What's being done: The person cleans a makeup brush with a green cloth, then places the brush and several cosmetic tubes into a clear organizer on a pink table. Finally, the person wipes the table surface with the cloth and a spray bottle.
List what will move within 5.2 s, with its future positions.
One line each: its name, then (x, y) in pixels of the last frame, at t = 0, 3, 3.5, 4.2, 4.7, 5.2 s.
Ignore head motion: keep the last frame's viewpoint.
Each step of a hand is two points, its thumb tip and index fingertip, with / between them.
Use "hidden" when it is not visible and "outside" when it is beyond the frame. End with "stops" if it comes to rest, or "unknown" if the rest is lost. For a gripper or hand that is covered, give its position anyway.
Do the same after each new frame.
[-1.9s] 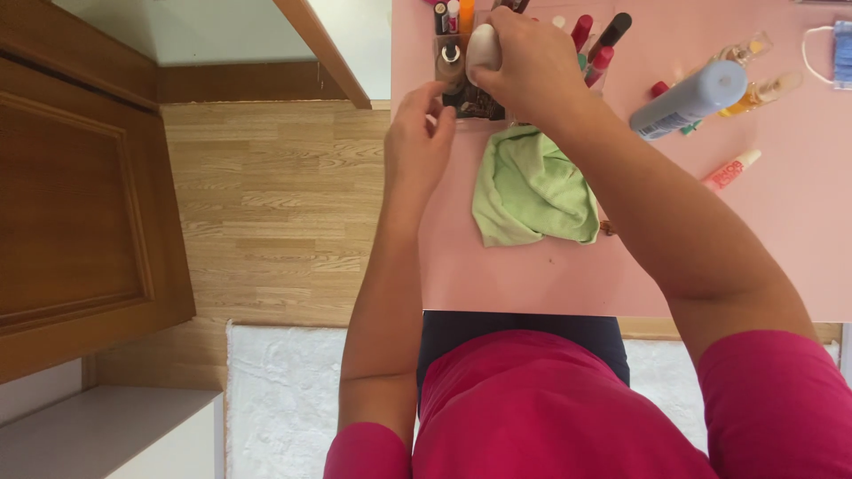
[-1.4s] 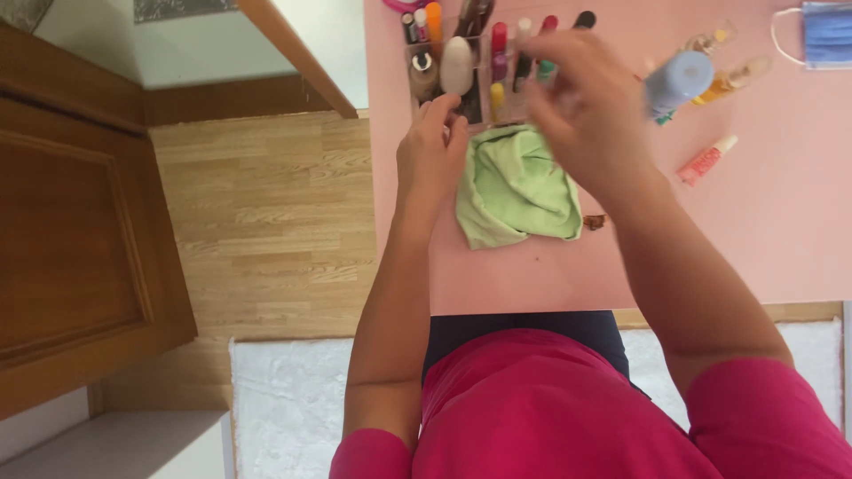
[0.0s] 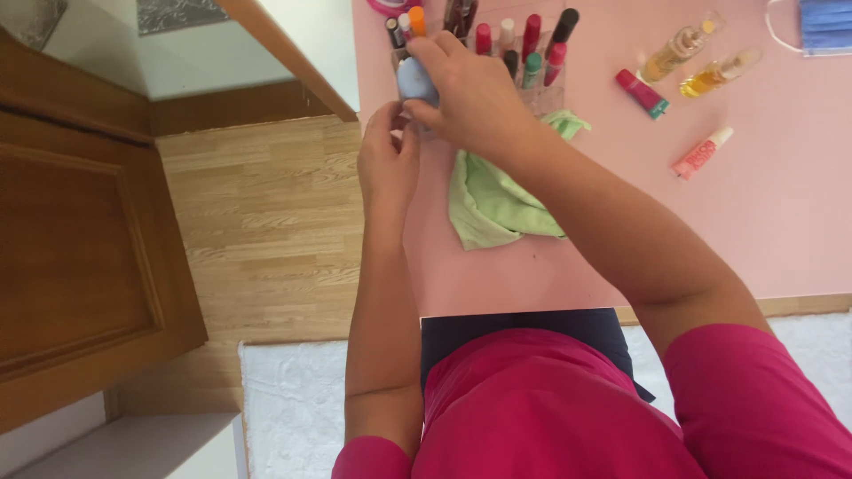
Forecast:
yellow perfume bottle: (716, 75) (727, 70) (650, 43) outside (539, 2) (539, 2)
red tube with teal end: (642, 93) (642, 93) (642, 93) (642, 93) (640, 91) (591, 103)
left hand: (410, 124)/(409, 109) (502, 179)/(512, 157) (502, 171)/(512, 147) (478, 166)/(486, 144) (515, 174)/(526, 154) (515, 155)/(524, 139)
right hand: (411, 105)/(413, 46) (734, 71)/(740, 42) unknown

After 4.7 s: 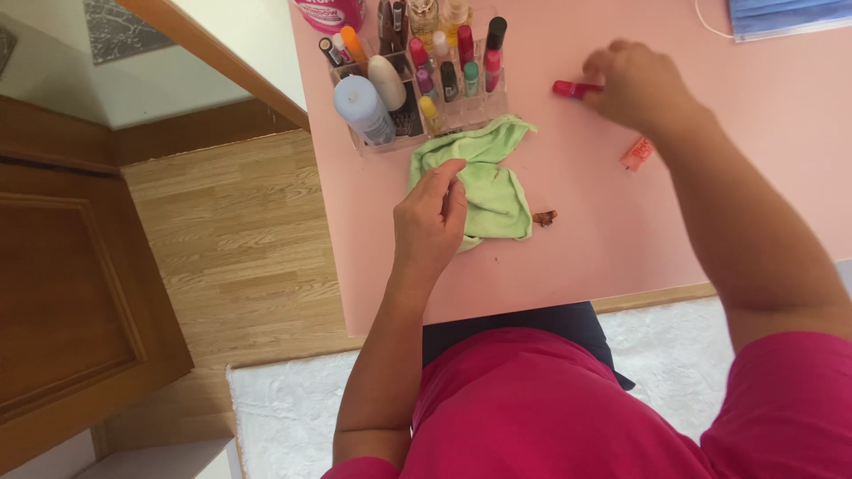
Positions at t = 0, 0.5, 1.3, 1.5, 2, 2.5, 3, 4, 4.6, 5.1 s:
red tube with teal end: (578, 90) (524, 109) (460, 115) (480, 106) (462, 116) (448, 111) stops
pink tube with white cap: (638, 153) (638, 153) (638, 153) (638, 153) (638, 153) (638, 153) (646, 149) (486, 105) (471, 108) (471, 108)
left hand: (453, 184)/(462, 164) (456, 165)/(463, 148) (463, 166)/(463, 157) (459, 174)/(460, 179) (461, 175)/(463, 168) (459, 175)/(463, 164) (467, 173)/(477, 158) (435, 191)/(441, 176) (549, 218)/(546, 213) (415, 150)/(406, 129)
right hand: (592, 91)/(592, 74) (534, 122)/(546, 132) (472, 132)/(482, 119) (503, 117)/(496, 112) (471, 112)/(458, 111) (464, 110)/(456, 101) (654, 132)/(679, 133) (492, 110)/(477, 94) (579, 154)/(572, 142) (530, 180)/(525, 166)

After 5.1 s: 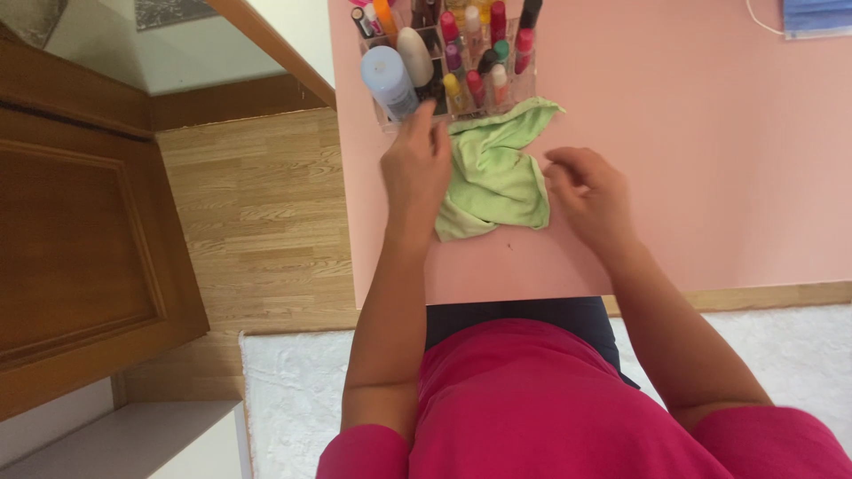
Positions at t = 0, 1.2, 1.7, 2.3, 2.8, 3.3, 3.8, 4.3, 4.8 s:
white oval cosmetic bottle: (414, 57) (414, 57) (414, 57) (363, 104) (268, 144) (409, 51) outside (573, 15) hidden
light blue spray can: (389, 81) (389, 81) (389, 81) (345, 141) (253, 199) (394, 90) (522, 1) (566, 21) (593, 5)
clear perfume bottle: hidden outside outside (389, 29) (272, 44) outside hidden hidden hidden
yellow perfume bottle: hidden outside outside (439, 33) (347, 38) hidden hidden hidden hidden
red tube with teal end: (475, 88) (475, 88) (475, 88) (435, 136) (370, 174) (493, 92) (591, 37) (630, 49) hidden
pink tube with white cap: (499, 85) (499, 85) (499, 85) (459, 129) (400, 162) (524, 86) (616, 38) (654, 49) hidden
green cloth: (495, 170) (688, 105) (638, 3) (614, 22) (493, 119) (703, 98) (628, 99) (744, 73) (757, 155)
clear cosmetics organizer: (451, 72) (454, 70) (450, 73) (411, 109) (340, 132) (475, 55) outside outside outside
left hand: (439, 127)/(432, 105) (360, 57)/(364, 99) (373, 104)/(380, 98) (338, 163)/(335, 148) (266, 217)/(258, 208) (368, 119)/(362, 125) (474, 33)/(469, 39) (516, 58)/(505, 57) (481, 119)/(486, 107)
right hand: (553, 167)/(549, 152) (655, 111)/(715, 63) outside (567, 21)/outside (411, 96)/(408, 72) (657, 99)/(665, 72) (587, 151)/(597, 124) (720, 130)/(739, 103) (759, 151)/(768, 144)

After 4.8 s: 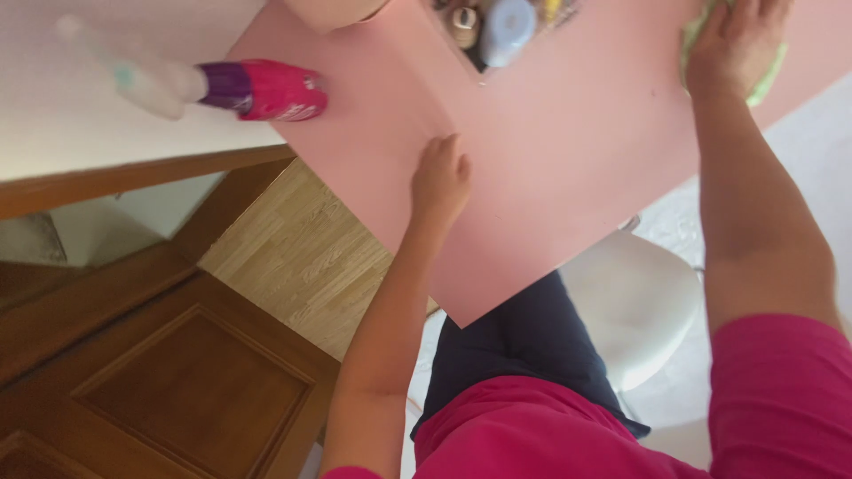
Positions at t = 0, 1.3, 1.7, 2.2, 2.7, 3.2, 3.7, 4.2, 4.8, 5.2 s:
green cloth: (729, 47) (669, 149) (472, 236) (521, 222) (388, 272) (455, 202) (434, 223) (430, 157) (291, 147) (418, 276)
pink spray bottle: (240, 89) (240, 89) (240, 89) (240, 89) (240, 89) (240, 89) (240, 89) (205, 133) (216, 273) (303, 234)
left hand: (461, 154)/(456, 135) (443, 176)/(454, 160) (387, 240)/(401, 229) (334, 272)/(347, 266) (317, 257)/(330, 254) (278, 233)/(295, 229) (246, 155)/(179, 130) (176, 96)/(120, 74) (229, 248)/(199, 215) (331, 215)/(322, 192)
right hand: (730, 3)/outside (664, 160)/(674, 117) (471, 242)/(473, 217) (522, 266)/(508, 252) (345, 269)/(327, 253) (440, 197)/(442, 167) (413, 216)/(402, 200) (412, 168)/(424, 126) (278, 165)/(248, 141) (426, 274)/(410, 247)

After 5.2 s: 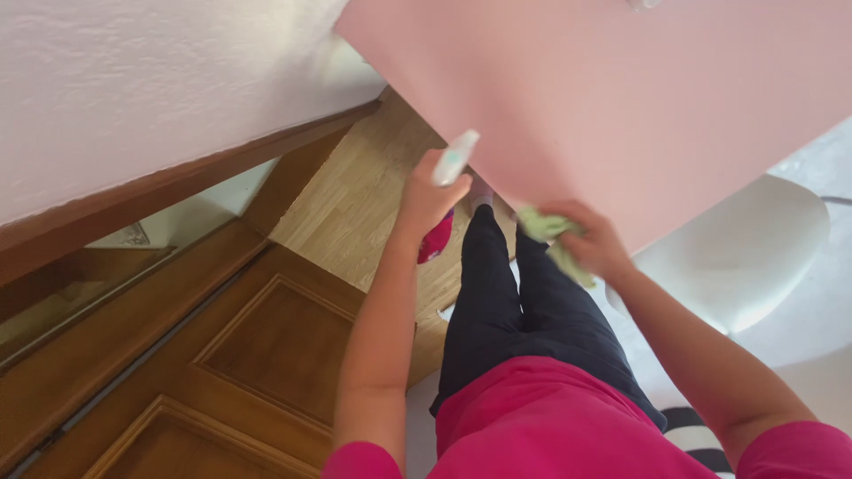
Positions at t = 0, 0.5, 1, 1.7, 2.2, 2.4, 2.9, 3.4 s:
green cloth: (554, 239) (629, 189) (543, 172) (577, 220) (549, 213) (599, 121) (532, 188) (739, 131)
pink spray bottle: (439, 206) (466, 211) (408, 182) (422, 70) (410, 52) stops
left hand: (473, 185)/(457, 162) (520, 198)/(508, 174) (435, 150)/(415, 125) (426, 28)/(405, 31) (468, 159)/(455, 155) (474, 161)/(457, 148) (459, 152)/(451, 143) (471, 172)/(453, 135)
right hand: (561, 237)/(544, 210) (632, 189)/(635, 149) (511, 176)/(502, 155) (558, 209)/(542, 194) (534, 203)/(518, 188) (591, 118)/(576, 97) (504, 197)/(482, 178) (701, 72)/(697, 66)

